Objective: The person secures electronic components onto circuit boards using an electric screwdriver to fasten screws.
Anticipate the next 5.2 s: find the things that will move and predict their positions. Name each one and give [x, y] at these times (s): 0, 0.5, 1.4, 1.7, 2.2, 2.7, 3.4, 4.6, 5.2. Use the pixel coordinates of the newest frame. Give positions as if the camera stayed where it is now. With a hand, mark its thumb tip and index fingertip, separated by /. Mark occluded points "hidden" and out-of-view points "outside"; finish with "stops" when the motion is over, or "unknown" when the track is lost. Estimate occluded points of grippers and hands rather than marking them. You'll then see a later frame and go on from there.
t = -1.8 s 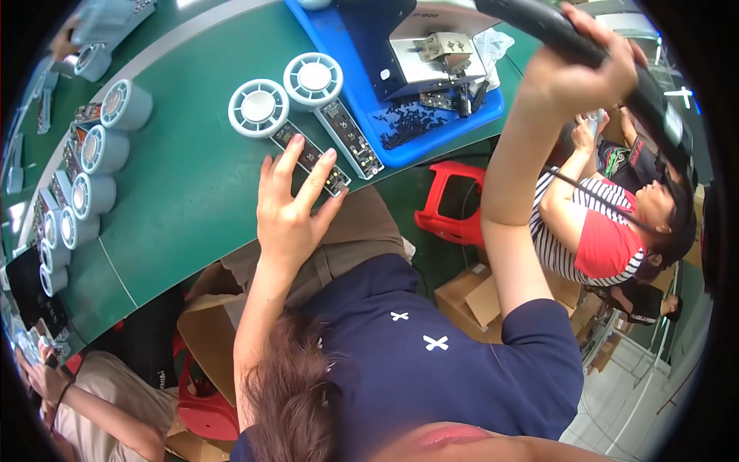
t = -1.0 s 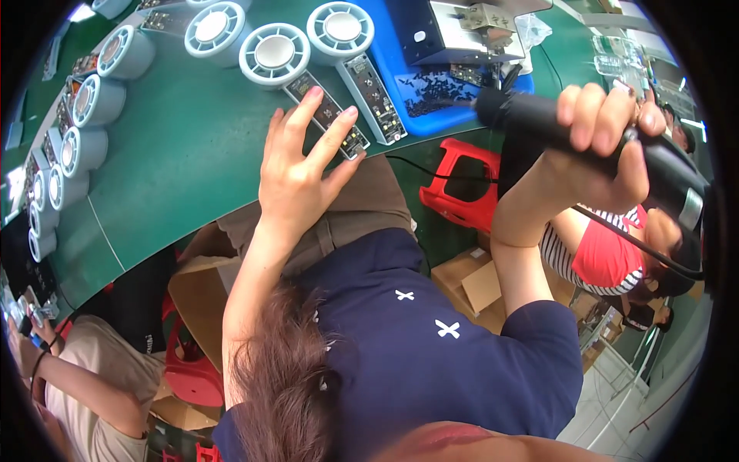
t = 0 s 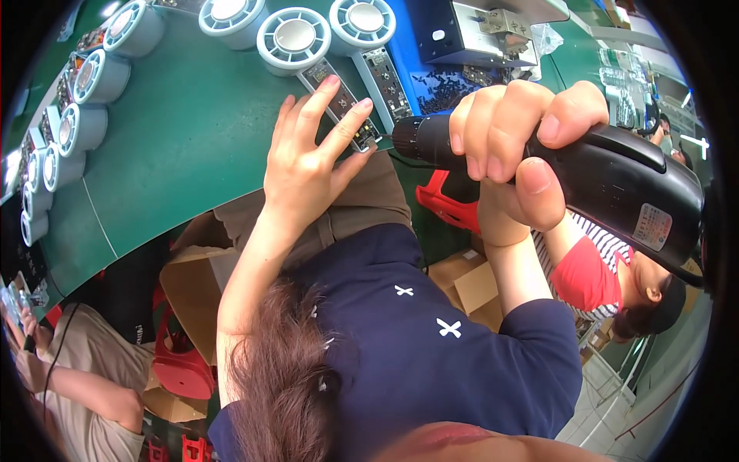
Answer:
black electric screwdriver: [548, 162] [616, 156] [555, 182] [531, 182] [536, 240] [626, 261] [632, 282] [651, 233] [655, 113]
light blue handheld fan with exposed circuit board: [314, 69] [314, 69] [314, 69] [314, 69] [314, 69] [325, 68] [592, 109] [600, 71] [600, 71]
light blue handheld fan with exposed circuit board: [373, 51] [373, 51] [373, 51] [373, 51] [373, 51] [388, 57] [609, 150] [599, 94] [599, 94]
light blue handheld fan with exposed circuit board: [217, 16] [217, 16] [217, 16] [217, 16] [217, 16] [217, 16] [217, 16] [325, 27] [398, 76]
light blue handheld fan with exposed circuit board: outside outside outside outside outside outside outside outside [306, 90]
left hand: [358, 148]/[370, 103] [367, 147]/[384, 102] [358, 152]/[369, 105] [352, 153]/[362, 107] [346, 155]/[364, 110] [407, 157]/[435, 110] [593, 179]/[610, 176] [299, 21]/outside [406, 176]/[353, 103]
right hand: [525, 177]/[554, 129] [629, 158]/[650, 127] [559, 217]/[594, 159] [517, 208]/[553, 149] [431, 256]/[490, 210] [624, 261]/[655, 231] [640, 308]/[650, 298] [664, 255]/[682, 241] unknown

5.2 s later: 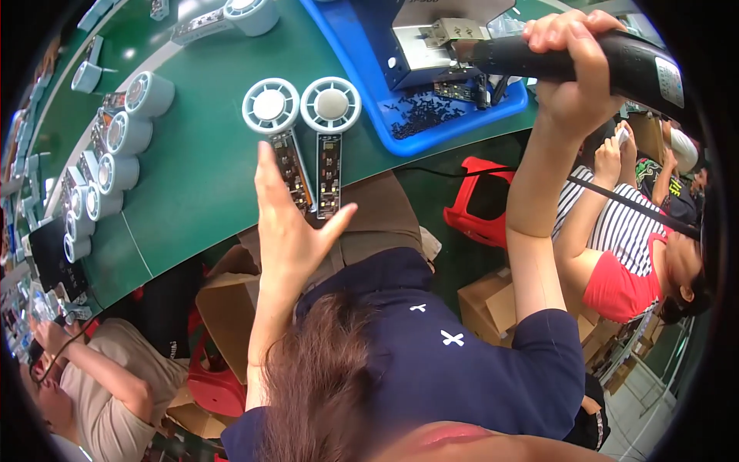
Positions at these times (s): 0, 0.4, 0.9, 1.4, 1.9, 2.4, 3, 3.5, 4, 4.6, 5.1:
black electric screwdriver: [577, 60] [584, 120] [607, 176] [546, 149] [476, 120] [406, 75] [407, 50] [553, 76] [540, 66] [355, 78] [513, 43]
light blue handheld fan with exposed circuit board: [231, 17] [231, 17] [212, 28] [198, 157] stops
left hand: [345, 201]/[280, 152] [348, 193]/[290, 143] [183, 60]/[176, 45] [234, 190]/[197, 178] [361, 191]/[357, 159] [352, 185]/[345, 155] [351, 186]/[345, 156] [365, 181]/[363, 152] [362, 180]/[358, 151] unknown
right hand: [578, 39]/[589, 12] [625, 126]/[642, 93] [645, 193]/[667, 146] [611, 179]/[623, 122] [544, 151]/[534, 73] [455, 77]/[418, 8] [459, 53]/outside [579, 65]/[578, 21] [567, 49]/[571, 14] [444, 45]/outside [603, 39]/[599, 8]

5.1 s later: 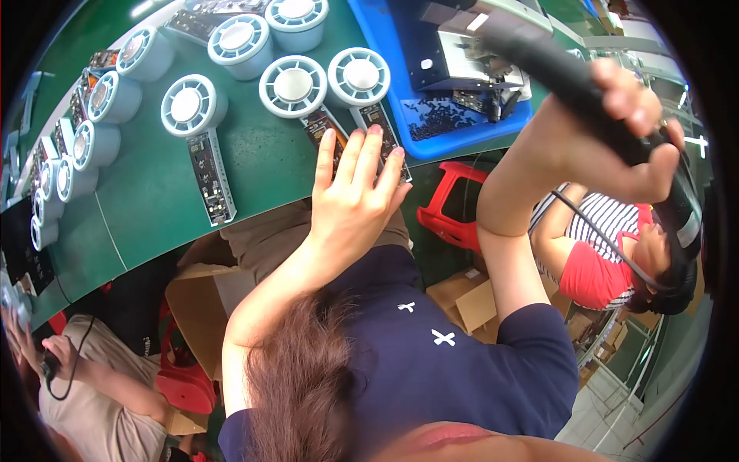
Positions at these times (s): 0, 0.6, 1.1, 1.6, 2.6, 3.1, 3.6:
black electric screwdriver: [600, 104] [619, 114] [569, 131] [553, 111] [608, 111] [536, 111] [630, 64]
left hand: [395, 184]/[393, 152] [406, 179]/[416, 146] [396, 180]/[401, 148] [390, 181]/[390, 148] [396, 181]/[402, 147] [389, 182]/[391, 148] [398, 181]/[399, 146]
right hand: [665, 132]/[670, 112] [635, 106]/[646, 97] [611, 142]/[630, 109] [656, 154]/[662, 126] [625, 114]/[640, 90] [590, 137]/[600, 87] unknown

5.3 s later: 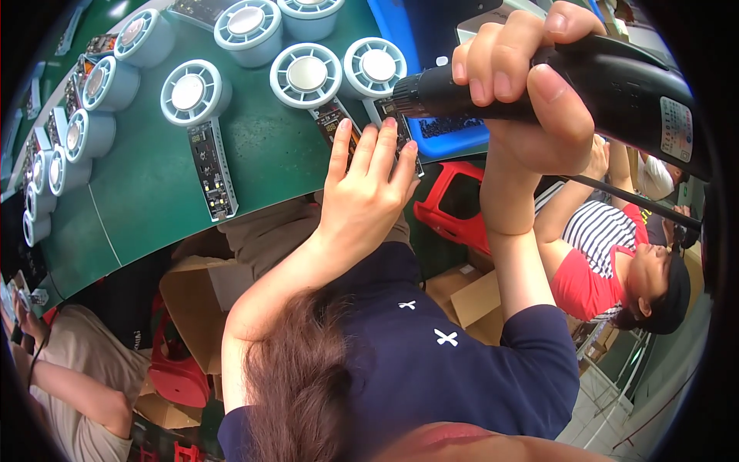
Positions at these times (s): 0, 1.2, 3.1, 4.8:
black electric screwdriver: [552, 90] [627, 107] [575, 195] [620, 136]
right hand: [561, 50]/outside [641, 89]/[650, 75] [552, 201]/[574, 173] [627, 128]/[637, 105]

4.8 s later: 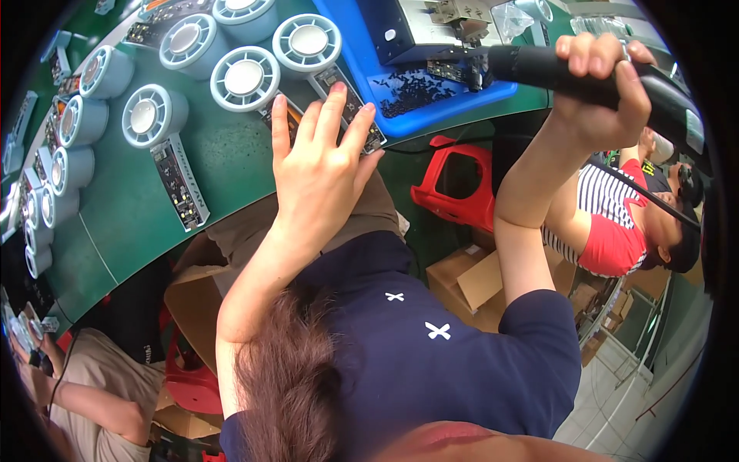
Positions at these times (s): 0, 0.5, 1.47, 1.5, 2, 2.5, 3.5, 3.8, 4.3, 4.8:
black electric screwdriver: [600, 79] [599, 79] [502, 203] [500, 204] [560, 223] [579, 220] [575, 76] [374, 22] [617, 12] [630, 67]
left hand: [366, 151]/[371, 109] [365, 152]/[368, 110] [355, 155]/[358, 114] [354, 154]/[358, 114] [343, 196]/[335, 145] [345, 177]/[316, 135] [319, 179]/[314, 144] [307, 178]/[306, 144] [315, 175]/[312, 138] [330, 170]/[333, 133]
right hand: [608, 68]/[613, 36] [621, 91]/[632, 53] [449, 235]/[490, 182] [446, 236]/[487, 183] [545, 251]/[594, 200] [593, 260]/[637, 219] unknown

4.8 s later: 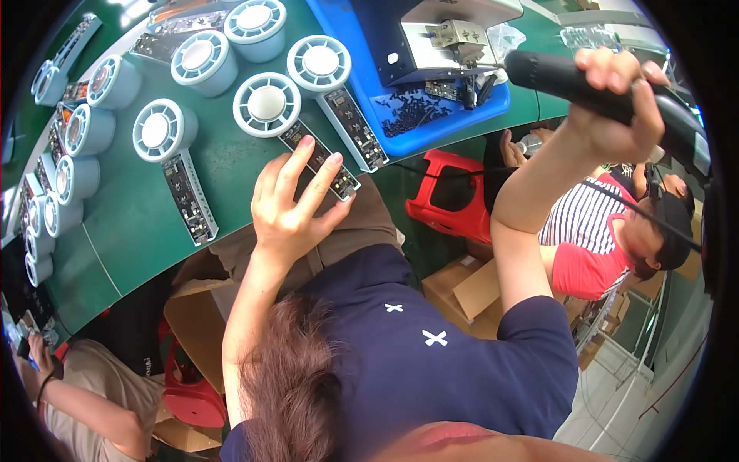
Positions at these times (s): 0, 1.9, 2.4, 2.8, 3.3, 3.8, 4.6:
black electric screwdriver: [612, 95] [319, 103] [456, 79] [598, 87] [499, 133] [310, 138] [388, 122]
light blue handheld fan with exposed circuit board: [290, 131] hidden [285, 135] [291, 132] [283, 138] [275, 141] [279, 144]
right hand: [643, 96]/[647, 77] [311, 123]/[236, 59] [410, 69]/outside [604, 74]/[615, 45] [568, 117]/[597, 55] [398, 146]/[317, 37] [477, 112]/outside

